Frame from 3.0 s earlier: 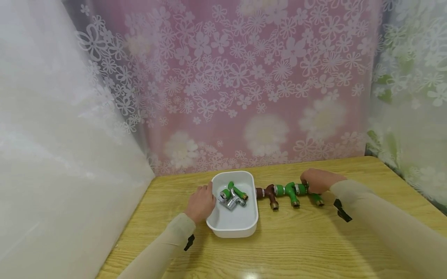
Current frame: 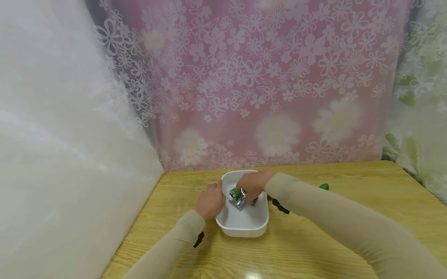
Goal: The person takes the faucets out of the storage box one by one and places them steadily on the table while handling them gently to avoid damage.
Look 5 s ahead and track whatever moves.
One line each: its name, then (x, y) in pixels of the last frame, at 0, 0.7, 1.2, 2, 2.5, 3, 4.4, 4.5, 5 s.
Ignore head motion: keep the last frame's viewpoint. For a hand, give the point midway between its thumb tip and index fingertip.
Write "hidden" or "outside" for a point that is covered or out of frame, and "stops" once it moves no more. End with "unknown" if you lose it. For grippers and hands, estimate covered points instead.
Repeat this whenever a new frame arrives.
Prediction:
silver metal faucet: (240, 200) (239, 203) (239, 203) (239, 208) (239, 208) (242, 203) (281, 191) (285, 190) (303, 189)
right hand: (247, 199) (249, 204) (247, 205) (245, 209) (245, 208) (250, 206) (290, 190) (293, 190) (312, 190)

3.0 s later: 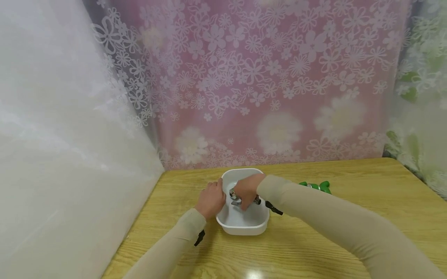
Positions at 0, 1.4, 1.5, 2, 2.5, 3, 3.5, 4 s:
silver metal faucet: (242, 201) (283, 189) (286, 189) (305, 188) (326, 186) (343, 189) (351, 193) (353, 196)
right hand: (250, 205) (290, 188) (293, 189) (312, 188) (327, 189) (341, 193) (351, 197) (352, 199)

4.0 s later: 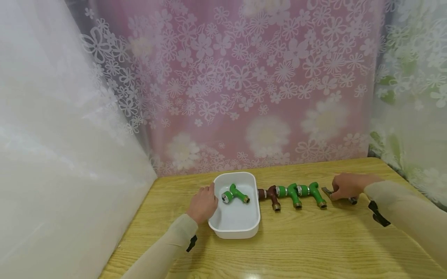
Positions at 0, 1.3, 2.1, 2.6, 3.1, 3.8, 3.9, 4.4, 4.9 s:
silver metal faucet: (339, 195) (335, 194) (333, 193) (333, 193) (327, 191) stops
right hand: (338, 198) (338, 197) (335, 196) (335, 195) (324, 186) (284, 186) (280, 187) (256, 189) (244, 191)

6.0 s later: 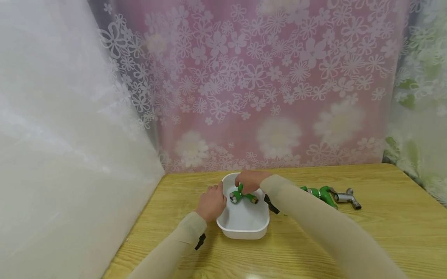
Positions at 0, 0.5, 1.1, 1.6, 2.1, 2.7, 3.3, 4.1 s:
green faucet: (243, 195) (243, 195) (243, 196) (242, 196) (243, 193) (258, 190) (283, 190) (315, 192)
right hand: (244, 190) (244, 194) (246, 197) (244, 196) (246, 193) (260, 192) (282, 189) (312, 190)

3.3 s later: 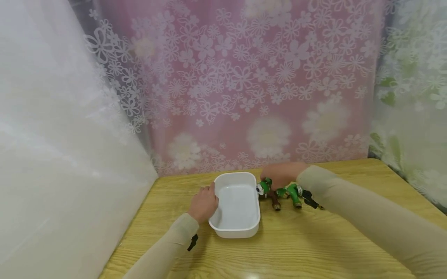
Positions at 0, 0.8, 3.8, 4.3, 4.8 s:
green faucet: (272, 188) (303, 189) hidden hidden (358, 188)
right hand: (271, 187) (300, 187) unknown

